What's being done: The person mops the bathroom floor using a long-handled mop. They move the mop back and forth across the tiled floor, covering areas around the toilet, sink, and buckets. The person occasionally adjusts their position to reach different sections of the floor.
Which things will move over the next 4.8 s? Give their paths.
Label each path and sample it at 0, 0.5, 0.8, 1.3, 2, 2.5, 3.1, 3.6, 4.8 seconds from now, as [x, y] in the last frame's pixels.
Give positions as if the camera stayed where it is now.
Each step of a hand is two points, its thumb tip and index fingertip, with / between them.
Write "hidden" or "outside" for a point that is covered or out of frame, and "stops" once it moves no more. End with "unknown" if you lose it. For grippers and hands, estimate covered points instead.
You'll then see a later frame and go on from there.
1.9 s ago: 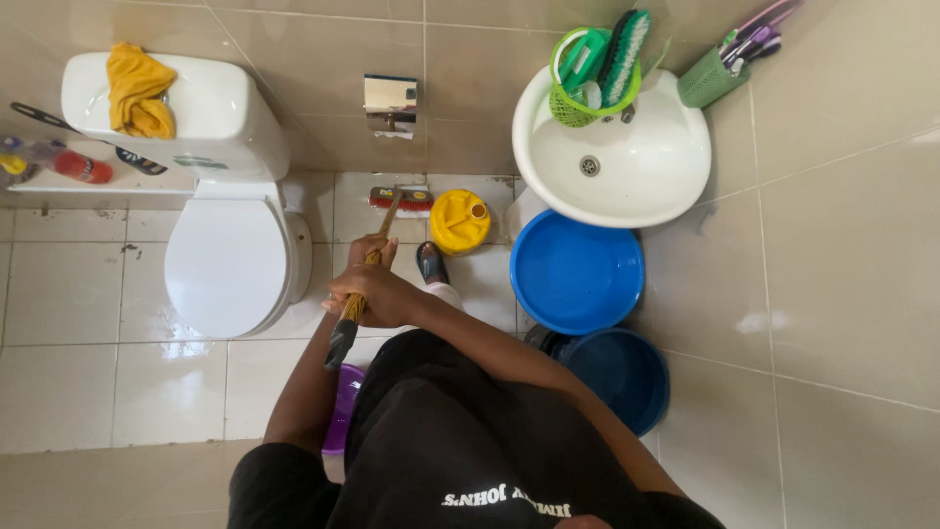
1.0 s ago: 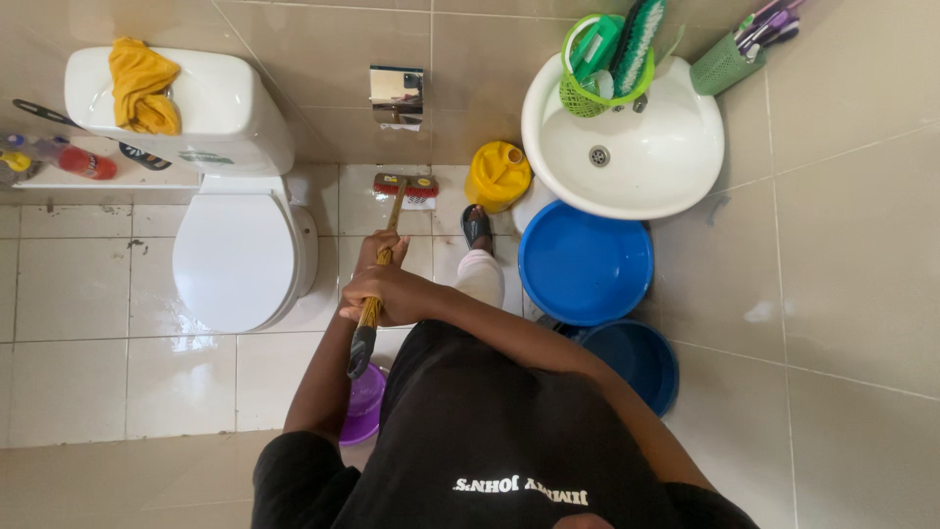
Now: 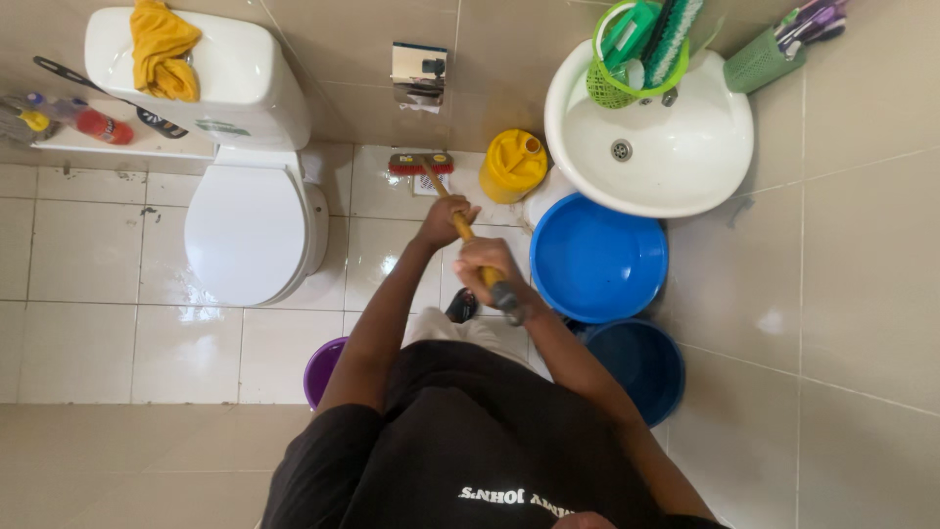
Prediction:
long-handled broom with red bristles: [460, 222] [482, 323] [482, 315] [515, 319] [538, 342] [534, 342] [539, 347] [524, 328] [457, 272]
left hand: [480, 213]/[459, 220] [501, 315]/[486, 317] [499, 292]/[484, 300] [529, 307]/[516, 313] [547, 320]/[536, 328] [542, 318]/[530, 325] [548, 326]/[533, 335] [536, 314]/[522, 322] [474, 255]/[460, 261]
right hand: [455, 266]/[475, 280] [486, 404]/[508, 414] [482, 400]/[508, 405] [544, 418]/[568, 420] [580, 447]/[604, 445] [574, 440]/[597, 435] [585, 438]/[609, 437] [575, 427]/[602, 422] [457, 337]/[477, 334]

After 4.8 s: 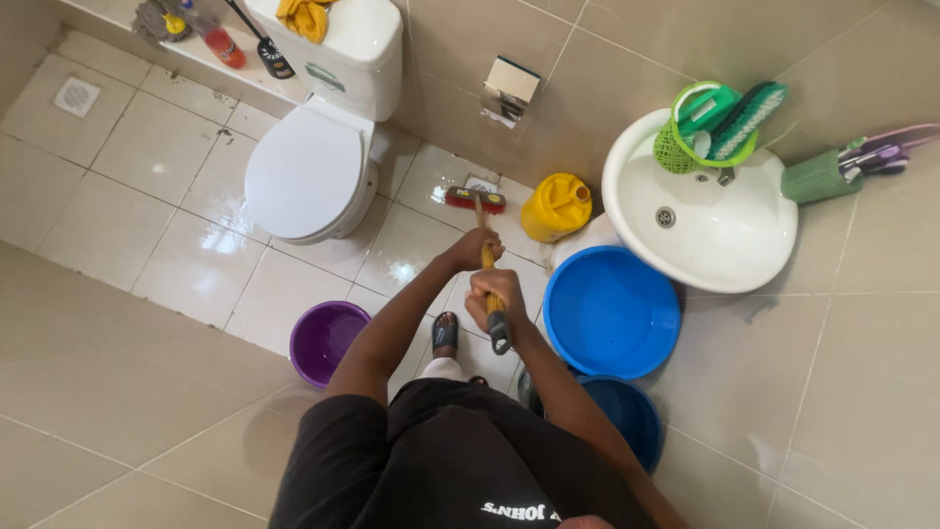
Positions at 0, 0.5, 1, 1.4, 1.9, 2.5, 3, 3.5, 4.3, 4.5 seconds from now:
long-handled broom with red bristles: [486, 254] [474, 244] [448, 213] [418, 198] [414, 108] [448, 5] [437, 40] [419, 82] stops
purple plastic bucket: [329, 342] [329, 342] [329, 342] [329, 342] [329, 342] [329, 342] [329, 342] [329, 342] [316, 327] [321, 313]
left hand: [503, 252]/[489, 253] [488, 248]/[475, 249] [464, 208]/[452, 211] [431, 195]/[422, 196] [422, 128]/[400, 101] [386, 297]/[373, 309] [374, 357]/[376, 364] [311, 365]/[325, 364] [284, 324]/[293, 325] [305, 324]/[312, 329]
right hand: [472, 295]/[491, 298] [445, 282]/[465, 282] [416, 244]/[434, 241] [399, 209]/[418, 212] [386, 52]/[410, 65] outside outside [344, 161]/[341, 159] [317, 179]/[316, 188] [306, 197]/[309, 207]

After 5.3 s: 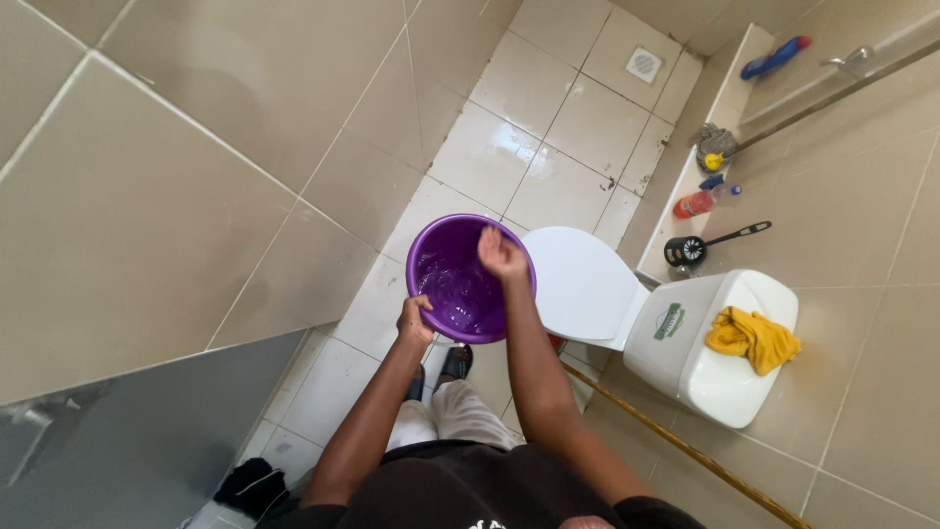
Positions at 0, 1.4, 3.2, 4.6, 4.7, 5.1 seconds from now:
long-handled broom with red bristles: [671, 438] [671, 438] [671, 438] [632, 399] [633, 397] [593, 296]
purple plastic bucket: [467, 279] [453, 264] [474, 278] [367, 345] [365, 349] [331, 352]
left hand: [430, 304]/[428, 296] [418, 286]/[415, 280] [429, 298]/[422, 295] [369, 343]/[365, 345] [367, 341]/[360, 342] [503, 319]/[514, 273]
right hand: [497, 225]/[491, 208] [521, 183]/[502, 170] [501, 261]/[484, 248] [712, 416]/[700, 422] [712, 411]/[693, 417] [564, 269]/[557, 294]

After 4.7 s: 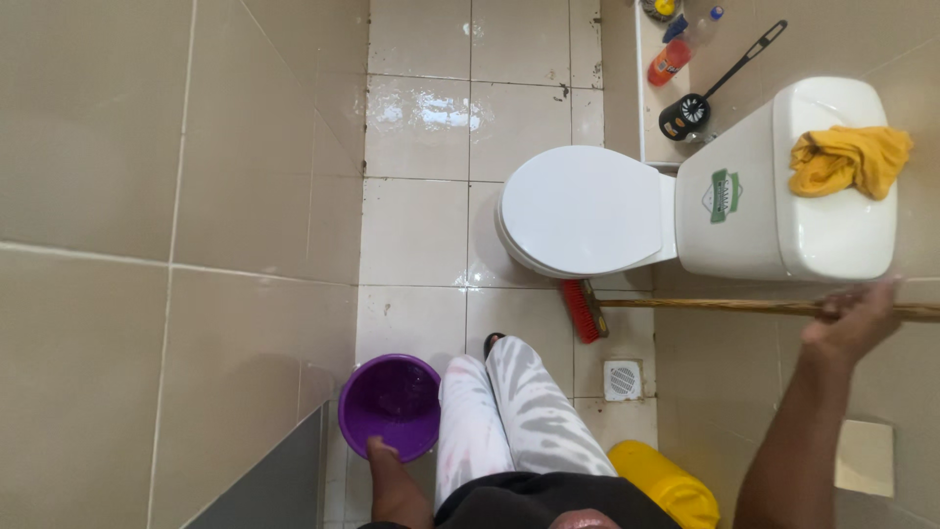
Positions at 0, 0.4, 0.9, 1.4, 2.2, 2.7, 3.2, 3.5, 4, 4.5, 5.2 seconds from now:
long-handled broom with red bristles: [756, 307] [718, 195] [571, 143] [417, 57] outside outside outside outside outside outside outside
purple plastic bucket: [392, 408] [328, 486] [328, 486] [328, 486] hidden hidden hidden hidden hidden hidden hidden
left hand: [391, 397]/[384, 400] [551, 292]/[536, 225] [552, 151]/[523, 174] [467, 132]/[435, 134] [457, 60]/[437, 85] [495, 55]/[475, 85] [542, 73]/[510, 98] [512, 46]/[487, 70] [451, 7]/[432, 35] [490, 43]/[468, 61] [586, 34]/[561, 54]
right hand: [882, 276]/[855, 295] [612, 179]/[619, 220] [618, 157]/[672, 215] [445, 167]/[492, 194] [396, 22]/[448, 42] outside outside/[557, 23] [453, 11]/[493, 31] outside/[444, 1] [455, 29]/[498, 36] outside/[620, 2]

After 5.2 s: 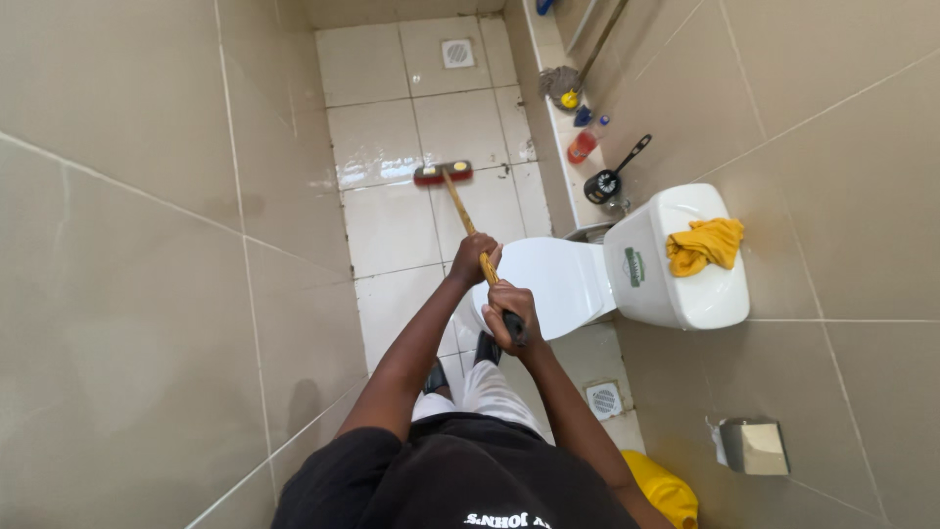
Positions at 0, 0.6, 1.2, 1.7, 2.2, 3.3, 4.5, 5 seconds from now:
long-handled broom with red bristles: [482, 256] [561, 234] [625, 233] [574, 211] [466, 186] [371, 139] [409, 115] [443, 82]
left hand: [504, 244]/[491, 256] [569, 226]/[558, 241] [632, 234]/[616, 243] [581, 207]/[569, 218] [478, 176]/[468, 193] [397, 139]/[388, 155] [434, 121]/[425, 135] [442, 113]/[462, 88]
right hand: [488, 306]/[508, 312] [579, 269]/[601, 277] [657, 262]/[677, 274] [601, 241]/[620, 249] [482, 225]/[504, 225] [375, 169]/[393, 168] [403, 132]/[421, 137] [471, 132]/[489, 140]

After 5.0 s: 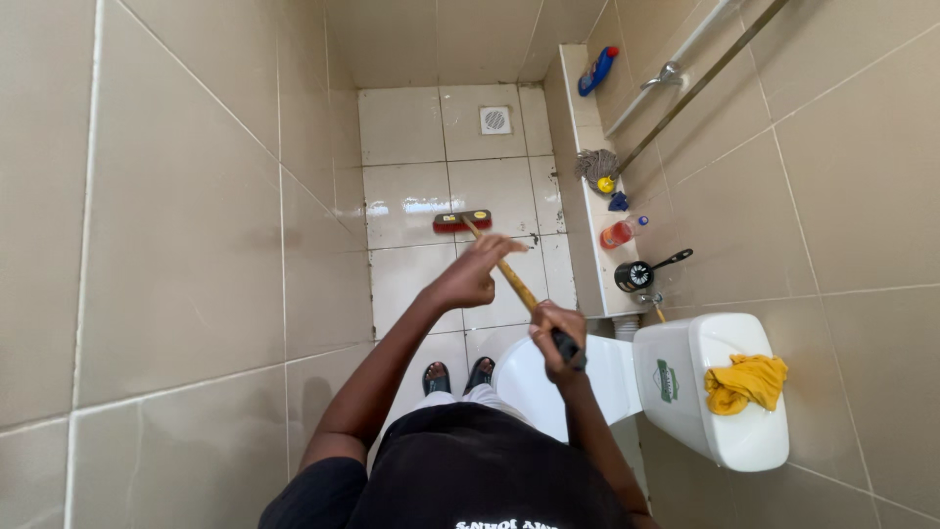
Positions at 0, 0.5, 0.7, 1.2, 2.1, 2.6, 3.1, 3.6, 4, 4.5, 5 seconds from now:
long-handled broom with red bristles: [508, 273] [523, 257] [536, 257] [535, 257] [540, 244] [588, 270] [618, 256] [616, 247] [578, 287] [518, 293] [461, 241]
left hand: [498, 278]/[522, 259] outside/[783, 519] [727, 522]/outside [542, 276]/[540, 264] [550, 248]/[531, 258] [593, 295]/[586, 291] [618, 277]/[612, 271] [615, 257]/[608, 255] [586, 303]/[577, 301] [531, 292]/[522, 301] [475, 238]/[466, 246]
right hand: [533, 329]/[551, 340] [546, 298]/[565, 310] [561, 298]/[581, 311] [544, 294]/[563, 302] [562, 288]/[582, 288] [601, 306]/[621, 316] [632, 283]/[647, 292] [627, 268]/[639, 280] [593, 329]/[614, 333] [557, 329]/[575, 332] [472, 278]/[490, 278]

